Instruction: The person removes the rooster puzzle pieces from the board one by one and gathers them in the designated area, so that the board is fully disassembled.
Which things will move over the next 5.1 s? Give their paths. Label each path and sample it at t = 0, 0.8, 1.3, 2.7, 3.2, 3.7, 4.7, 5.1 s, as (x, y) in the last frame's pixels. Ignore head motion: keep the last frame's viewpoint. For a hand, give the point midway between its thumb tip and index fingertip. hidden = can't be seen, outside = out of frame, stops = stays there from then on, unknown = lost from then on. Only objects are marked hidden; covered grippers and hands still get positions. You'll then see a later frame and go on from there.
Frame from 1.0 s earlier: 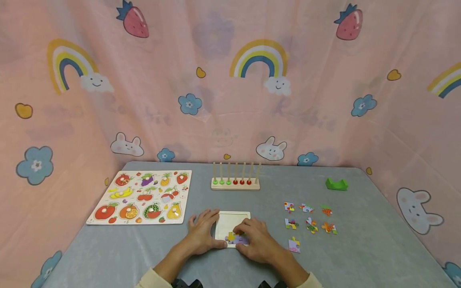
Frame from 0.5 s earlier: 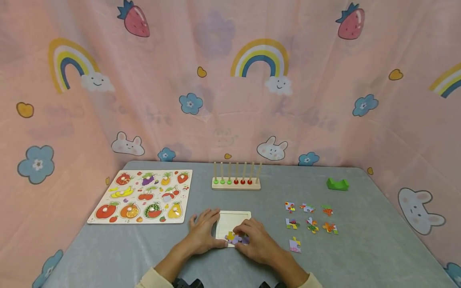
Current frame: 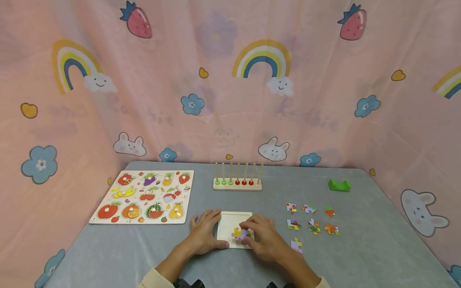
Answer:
yellow and purple puzzle piece: (240, 234) (268, 229) (291, 228) (320, 241) (319, 247) stops
right hand: (248, 232) (276, 226) (298, 227) (325, 238) (324, 243) (324, 239) (294, 219) (273, 216)

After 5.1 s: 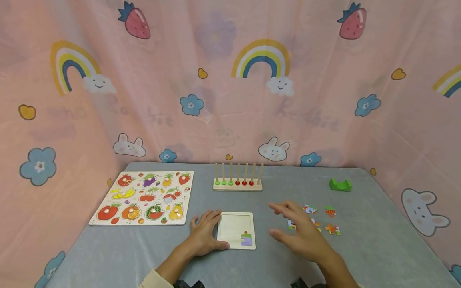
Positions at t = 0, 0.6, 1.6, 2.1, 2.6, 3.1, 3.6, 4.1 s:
purple and green corner puzzle piece: (246, 239) (246, 239) (246, 238) (248, 236) (260, 232) (283, 232) (306, 235) (330, 239)
right hand: (273, 217) (252, 224) (250, 236) (253, 233) (264, 229) (286, 229) (308, 232) (330, 236)

